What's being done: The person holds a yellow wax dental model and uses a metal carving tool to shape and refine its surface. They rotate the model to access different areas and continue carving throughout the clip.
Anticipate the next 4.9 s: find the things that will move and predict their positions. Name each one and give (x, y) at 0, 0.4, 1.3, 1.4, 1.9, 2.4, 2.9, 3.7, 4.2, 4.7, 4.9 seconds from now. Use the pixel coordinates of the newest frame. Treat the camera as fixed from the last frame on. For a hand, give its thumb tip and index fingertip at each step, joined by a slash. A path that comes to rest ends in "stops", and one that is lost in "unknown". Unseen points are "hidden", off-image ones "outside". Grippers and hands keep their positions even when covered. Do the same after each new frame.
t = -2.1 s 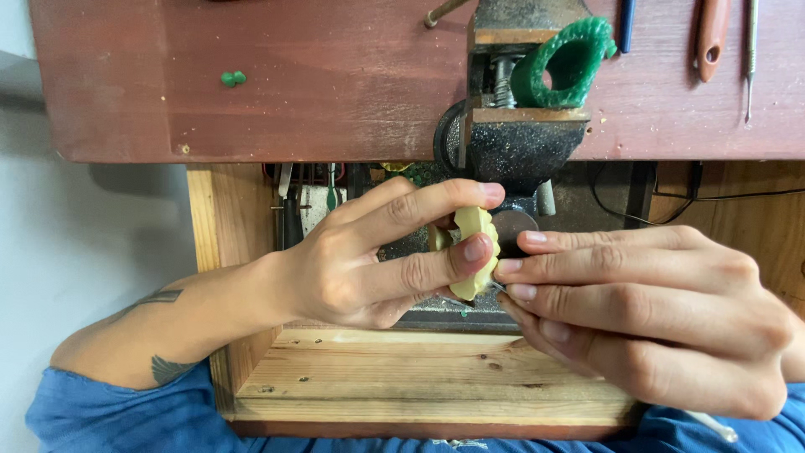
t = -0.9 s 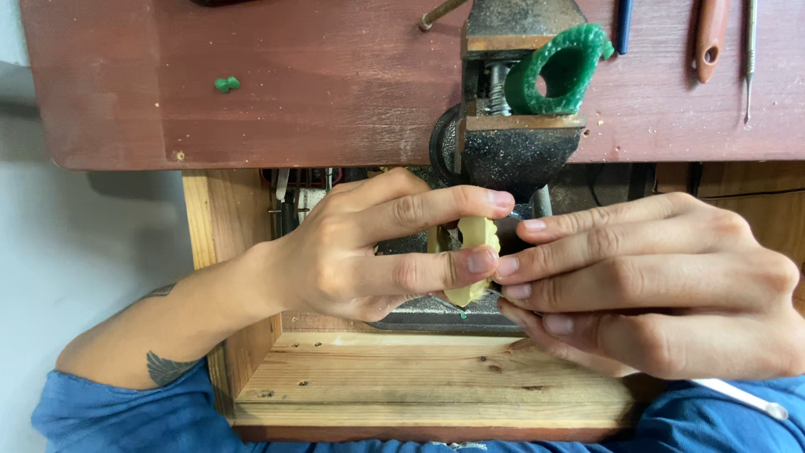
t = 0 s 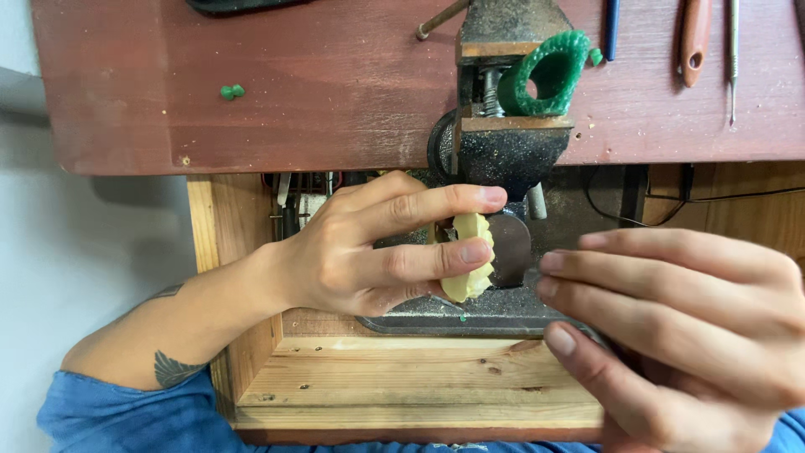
yellow wax dental model: (469, 258) (468, 257) (460, 255) (459, 256) (456, 259) (426, 261) (427, 274) (448, 253) stops
metal carving tool: (610, 350) (608, 358) (707, 318) (710, 316) (706, 309) (645, 305) (637, 308) (653, 302) (635, 293) (612, 294) (611, 297)
left hand: (451, 280)/(479, 253) (446, 282)/(474, 249) (446, 250)/(466, 258) (434, 260)/(466, 268) (435, 275)/(462, 279) (366, 288)/(440, 241) (403, 308)/(445, 253) (442, 297)/(455, 246) (455, 291)/(452, 234) stops
right hand: outside/(557, 340) (538, 428)/(511, 304) (596, 342)/(615, 319) (592, 337)/(609, 323) (618, 427)/(586, 324) (562, 331)/(548, 316) (566, 330)/(552, 310) (546, 318)/(565, 301) (514, 290)/(582, 306) (505, 284)/(567, 300) (500, 282)/(560, 302)

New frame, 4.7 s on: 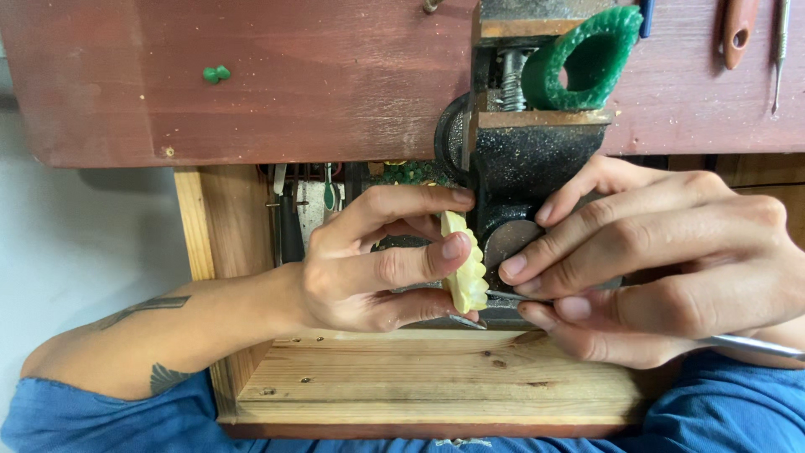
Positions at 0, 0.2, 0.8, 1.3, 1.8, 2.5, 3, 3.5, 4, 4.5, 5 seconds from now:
metal carving tool: (652, 326) (650, 330) (648, 335) (648, 340) (655, 346) (673, 347) (675, 344) (676, 347) (681, 343) (680, 349) (678, 350)
left hand: (466, 304)/(462, 248) (469, 302)/(464, 248) (462, 299)/(463, 246) (461, 301)/(467, 249) (464, 300)/(469, 249) (465, 299)/(468, 248) (463, 298)/(469, 251) (465, 298)/(472, 251) (466, 298)/(473, 257) stops
right hand: (527, 308)/(597, 327) (521, 305)/(588, 328) (514, 307)/(597, 333) (513, 313)/(592, 336) (522, 312)/(604, 336) (522, 317)/(602, 335) (523, 321)/(602, 333) (520, 318)/(606, 337) (530, 326)/(609, 335) (535, 330)/(595, 339) (528, 317)/(596, 338)

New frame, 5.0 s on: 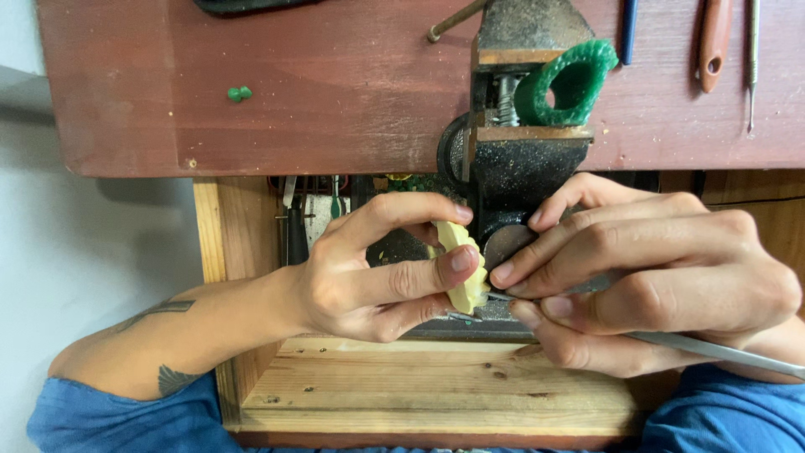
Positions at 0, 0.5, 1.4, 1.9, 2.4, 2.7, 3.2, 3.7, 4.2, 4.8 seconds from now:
metal carving tool: (652, 335) (655, 326) (640, 333) (634, 330) (655, 323) (641, 328) (640, 330) (641, 332) (636, 332) (646, 314)
right hand: (519, 309)/(580, 327) (523, 306)/(591, 321) (516, 326)/(559, 338) (536, 332)/(574, 338) (521, 313)/(606, 326) (524, 327)/(563, 342) (523, 325)/(562, 341) (520, 316)/(580, 335) (532, 338)/(563, 342) (533, 331)/(585, 325)

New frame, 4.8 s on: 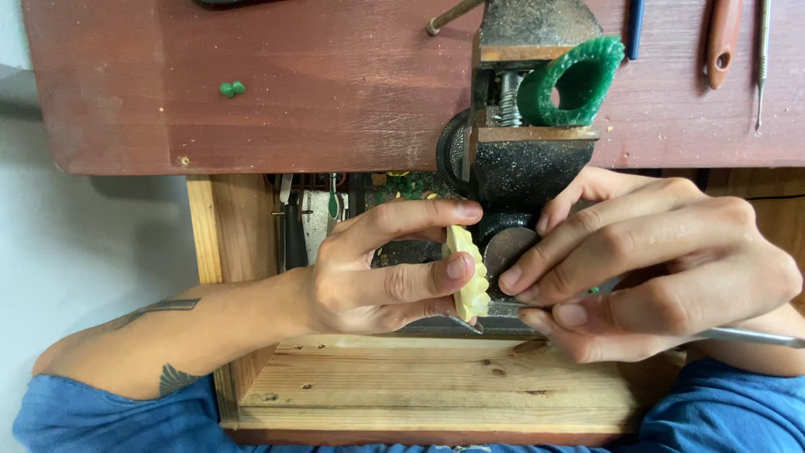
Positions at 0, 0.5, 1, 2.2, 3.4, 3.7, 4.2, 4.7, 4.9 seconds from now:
metal carving tool: (654, 325) (641, 333) (670, 350) (667, 329) (654, 348) (661, 347) (666, 352) (679, 340) (672, 346)
left hand: (466, 299)/(467, 262) (467, 303)/(468, 261) (478, 338)/(464, 253) (469, 326)/(463, 251) (473, 324)/(466, 250) (471, 321)/(468, 251) (463, 313)/(469, 253) (468, 307)/(472, 262) (463, 307)/(471, 268)
right hand: (536, 340)/(590, 334) (549, 343)/(578, 356) (558, 351)/(624, 352) (535, 330)/(582, 328) (526, 328)/(581, 341) (528, 331)/(579, 338) (530, 342)/(583, 345) (543, 335)/(584, 335) (541, 346)/(589, 341)

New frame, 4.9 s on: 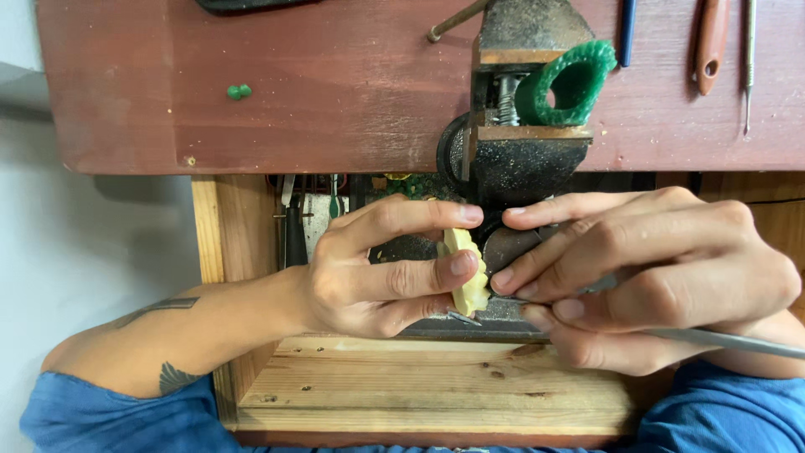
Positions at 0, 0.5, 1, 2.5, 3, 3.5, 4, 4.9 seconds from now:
metal carving tool: (660, 331) (653, 336) (648, 333) (655, 340) (657, 338) (669, 331) (665, 361) (666, 364)
left hand: (461, 300)/(469, 261) (464, 299)/(470, 263) (463, 296)/(468, 262) (461, 308)/(465, 260) (465, 302)/(471, 266) (454, 295)/(484, 287) (452, 296)/(487, 289) (473, 295)/(486, 280)
right hand: (536, 335)/(582, 329) (528, 328)/(574, 333) (526, 329)/(568, 333) (532, 325)/(580, 337) (523, 332)/(574, 336) (543, 331)/(590, 331) (521, 325)/(586, 342) (523, 325)/(586, 340)

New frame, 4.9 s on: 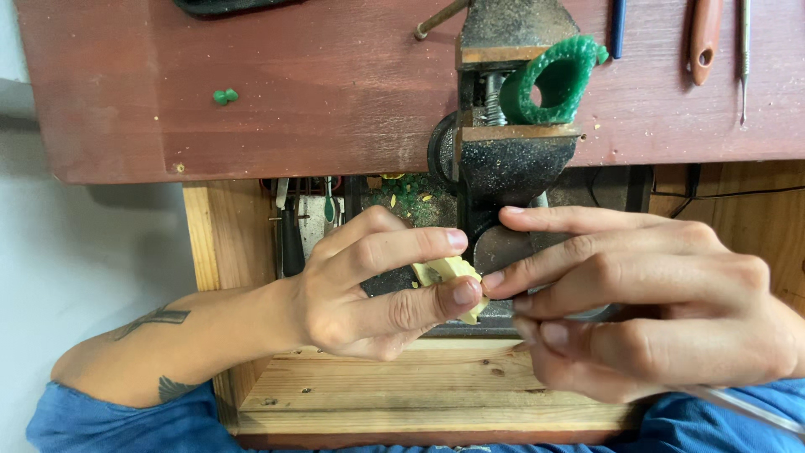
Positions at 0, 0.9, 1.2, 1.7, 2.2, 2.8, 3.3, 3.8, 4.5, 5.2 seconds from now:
yellow wax dental model: (452, 282) (452, 284) (448, 283) (447, 282) (448, 282) (447, 283) (446, 284) (424, 299) (429, 293) (438, 307)
metal carving tool: (654, 370) (644, 355) (495, 313) (482, 314) (598, 354) (605, 354) (606, 358) (650, 354) (581, 401) (571, 393)
left hand: (463, 299)/(474, 285) (450, 326)/(458, 255) (441, 312)/(457, 256) (435, 315)/(458, 253) (435, 311)/(460, 258) (438, 304)/(457, 255) (434, 306)/(457, 250) (375, 336)/(436, 272) (460, 324)/(450, 279) (454, 315)/(457, 292)
right hand: (511, 331)/(575, 346) (569, 364)/(560, 359) (542, 369)/(541, 360) (541, 369)/(534, 364) (537, 367)/(533, 360) (532, 368)/(535, 361) (520, 359)/(527, 358) (543, 343)/(603, 352) (531, 403)/(515, 393) (534, 401)/(513, 379)

